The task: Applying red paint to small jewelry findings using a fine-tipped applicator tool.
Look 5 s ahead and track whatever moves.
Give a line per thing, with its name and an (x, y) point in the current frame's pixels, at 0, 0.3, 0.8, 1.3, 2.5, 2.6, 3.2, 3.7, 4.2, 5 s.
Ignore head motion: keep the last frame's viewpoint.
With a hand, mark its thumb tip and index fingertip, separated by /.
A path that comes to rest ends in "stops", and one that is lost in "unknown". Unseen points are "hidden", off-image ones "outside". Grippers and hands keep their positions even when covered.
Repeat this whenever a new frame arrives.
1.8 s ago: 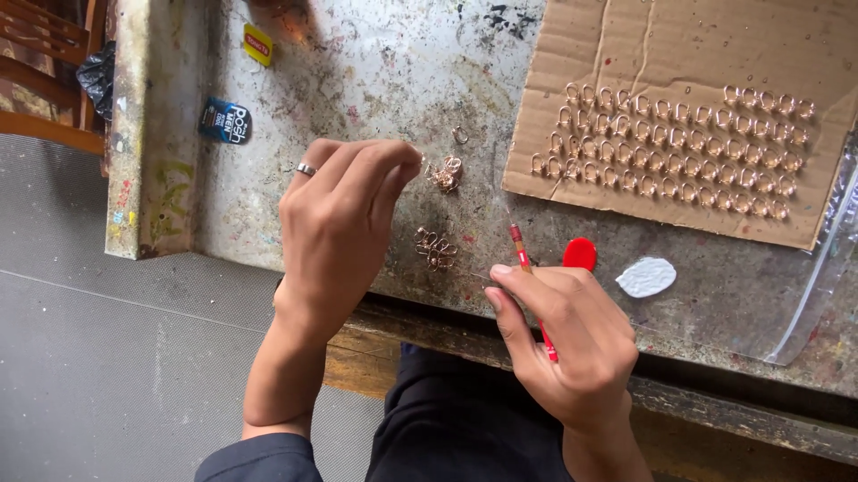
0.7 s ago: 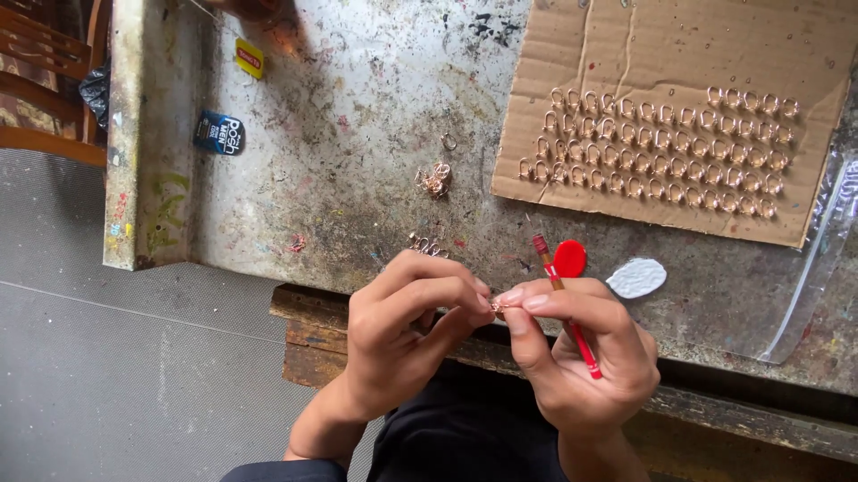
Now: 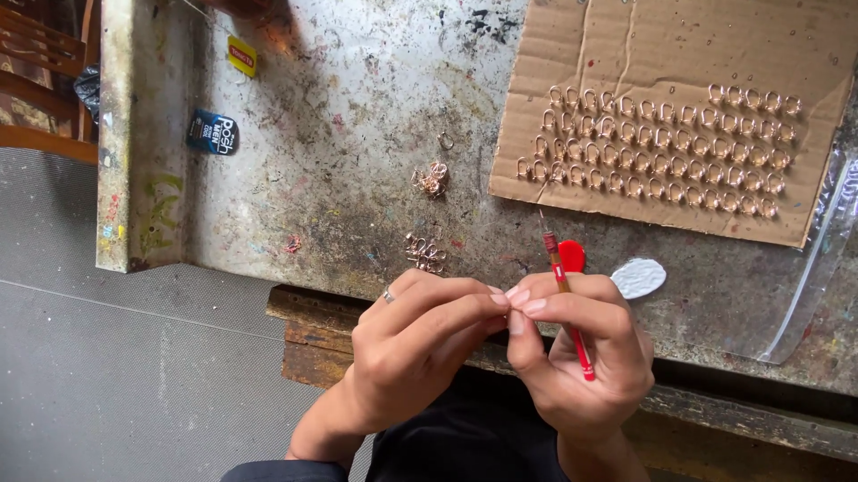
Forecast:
red needle-tipped applicator: (567, 297) (569, 294) (556, 311) (562, 316) (555, 316) (558, 318) (502, 324) (453, 246) (643, 373) (622, 333)
rose-gold earring clip: (502, 310) (505, 309) (509, 343) (508, 338) (509, 333) (508, 335) (466, 365) (436, 346) (468, 343) (517, 339)
rose-gold earring clip: (505, 311) (508, 310) (511, 349) (512, 344) (515, 335) (514, 337) (460, 288) (420, 252) hidden hidden
left hand: (497, 315)/(500, 301) (493, 310)/(493, 298) (494, 343)/(491, 339) (501, 341)/(494, 339) (499, 335)/(500, 327) (498, 337)/(499, 332) (459, 363)/(464, 361) (424, 349)/(428, 338) (508, 364)/(519, 361) (508, 333)/(503, 332)
right hand: (516, 308)/(541, 311) (518, 309)/(541, 309) (519, 331)/(534, 330) (521, 340)/(532, 337) (525, 332)/(525, 328) (523, 337)/(529, 332) (479, 367)/(482, 368) (428, 257)/(421, 238) (622, 379)/(614, 336) (598, 309)/(609, 315)

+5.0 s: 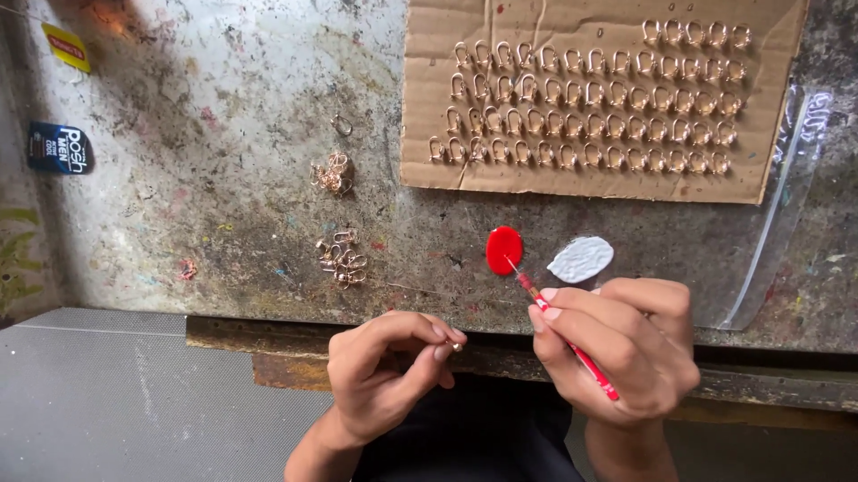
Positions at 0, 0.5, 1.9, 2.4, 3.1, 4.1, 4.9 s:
red needle-tipped applicator: (564, 332) (555, 327) (544, 396) (523, 391) stops
right hand: (538, 306)/(550, 313) (530, 308)/(541, 313) (487, 370)/(498, 372) (473, 365)/(488, 366) (471, 369)/(487, 364) stops

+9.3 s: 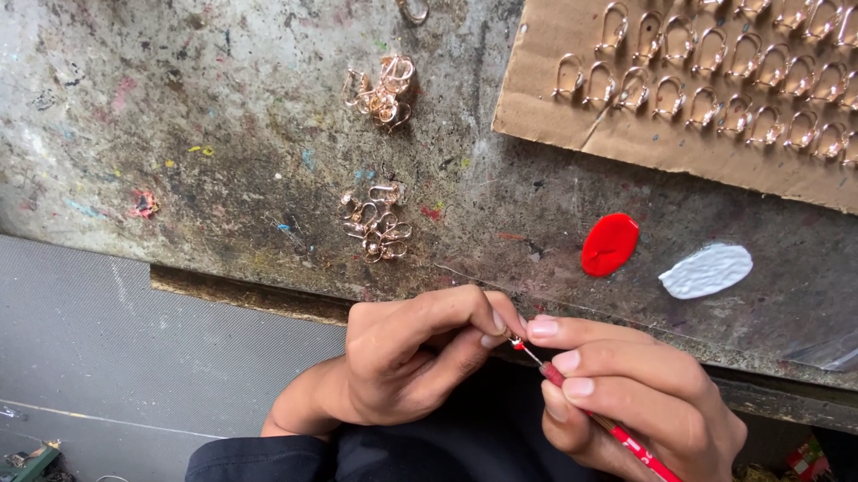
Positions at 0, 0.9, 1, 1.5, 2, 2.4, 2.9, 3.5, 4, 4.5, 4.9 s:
red needle-tipped applicator: (611, 428) (615, 429) (615, 431) (604, 434) (606, 432) (604, 434) (602, 436) (604, 436) (604, 436) (603, 437) (616, 454)
right hand: (543, 389)/(580, 387) (548, 389)/(585, 389) (549, 392)/(583, 392) (546, 393)/(572, 391) (547, 391)/(577, 394) (547, 395)/(575, 397) (545, 399)/(574, 399) (544, 398)/(574, 398) (546, 401)/(574, 398) (547, 399)/(577, 399) (559, 419)/(589, 413)

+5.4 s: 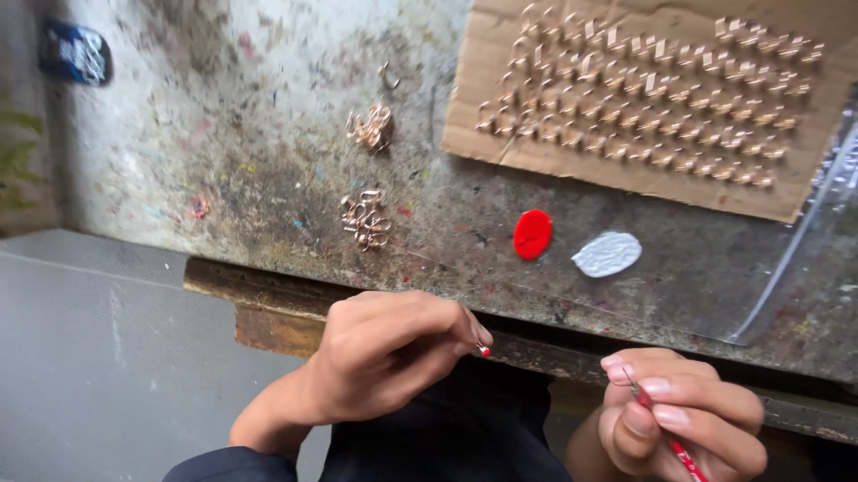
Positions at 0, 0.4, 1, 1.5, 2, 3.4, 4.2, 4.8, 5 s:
red needle-tipped applicator: (669, 436) (683, 440) (685, 438) (683, 434) (682, 431) (687, 418) (638, 376) (582, 318) (578, 316)
rose-gold earring clip: (483, 349) (563, 218) (684, 20) (686, 19) (678, 23) (712, 15) stops
left hand: (464, 337)/(465, 340) (635, 98)/(649, 110) outside/(704, 2) outside outside (380, 272)/(365, 254) (386, 232)/(391, 218) (451, 326)/(457, 321) (454, 321)/(452, 317)
right hand: (646, 412)/(677, 419) (647, 401)/(667, 407) (648, 397)/(664, 402) (649, 393)/(662, 398) (650, 394)/(660, 395) (669, 384)/(680, 388) (603, 340)/(622, 346) (555, 282)/(569, 304) (552, 281)/(565, 301)

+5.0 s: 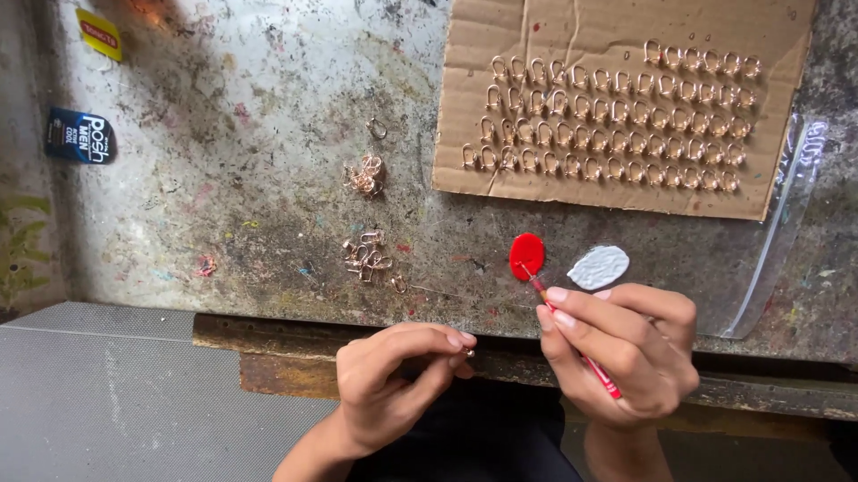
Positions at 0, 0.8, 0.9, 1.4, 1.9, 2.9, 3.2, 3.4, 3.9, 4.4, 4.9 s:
red needle-tipped applicator: (572, 333) (573, 338) (595, 352) (564, 395) (548, 387) (538, 388) stops
rose-gold earring clip: (469, 352) (473, 343) (471, 339) (465, 332) stops
left hand: (456, 350)/(455, 347) (458, 339)/(456, 333) (457, 333)/(454, 328) (453, 330)/(448, 320) stops
right hand: (544, 302)/(558, 320) (548, 315)/(564, 330) (571, 330)/(604, 343) (509, 369)/(531, 371) (498, 360)/(514, 358) (492, 367)/(508, 361) stops

